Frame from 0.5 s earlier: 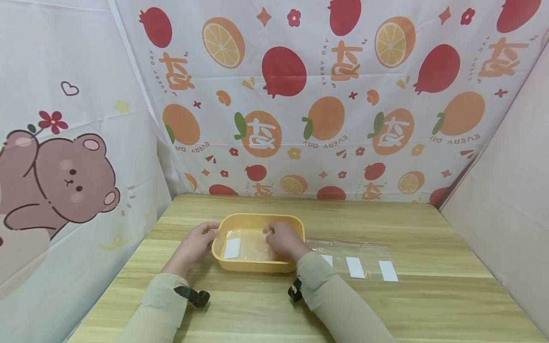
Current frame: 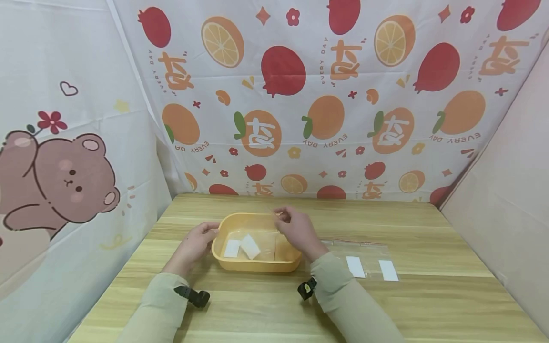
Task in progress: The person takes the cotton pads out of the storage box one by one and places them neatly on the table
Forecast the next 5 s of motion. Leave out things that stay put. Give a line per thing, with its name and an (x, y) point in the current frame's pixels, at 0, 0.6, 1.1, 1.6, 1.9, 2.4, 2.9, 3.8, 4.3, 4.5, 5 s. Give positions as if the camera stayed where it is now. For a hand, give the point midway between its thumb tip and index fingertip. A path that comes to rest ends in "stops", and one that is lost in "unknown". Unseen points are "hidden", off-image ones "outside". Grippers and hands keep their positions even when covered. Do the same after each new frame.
clear zip bag with white cotton pad: (261, 238) (290, 223) (345, 220) (397, 245) (416, 258) (425, 272) (417, 265) (413, 268) (417, 272) stops
right hand: (260, 217) (291, 202) (347, 198) (388, 216) (399, 230) (401, 248) (390, 241) (387, 246) (385, 241) (379, 237) (353, 225)

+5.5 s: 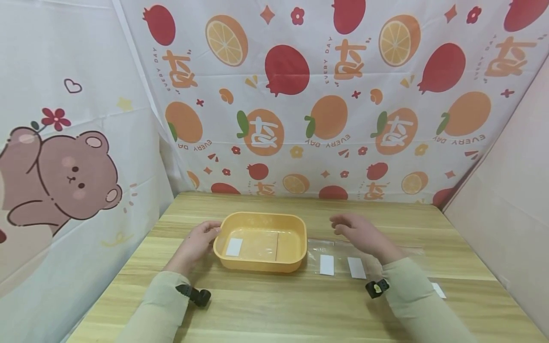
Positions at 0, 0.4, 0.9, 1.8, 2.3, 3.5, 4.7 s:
clear zip bag with white cotton pad: (250, 246) (250, 246) (250, 246) (250, 246) (249, 247) (249, 246) (288, 222)
right hand: (319, 225) (293, 224) (269, 224) (258, 228) (251, 246) (249, 245) (284, 206)

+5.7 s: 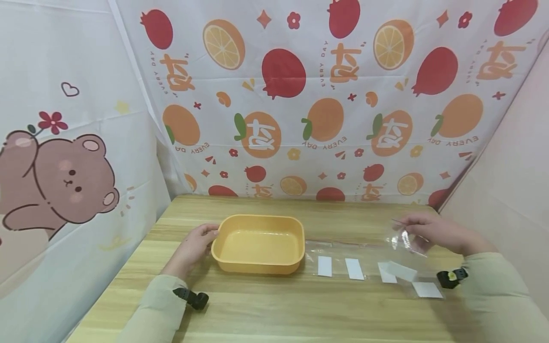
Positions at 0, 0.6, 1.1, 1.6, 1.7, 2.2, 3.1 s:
clear zip bag with white cotton pad: (407, 256) (451, 277) (453, 279) (455, 281) (452, 279) (450, 276) hidden
right hand: (385, 231) (428, 265) unknown

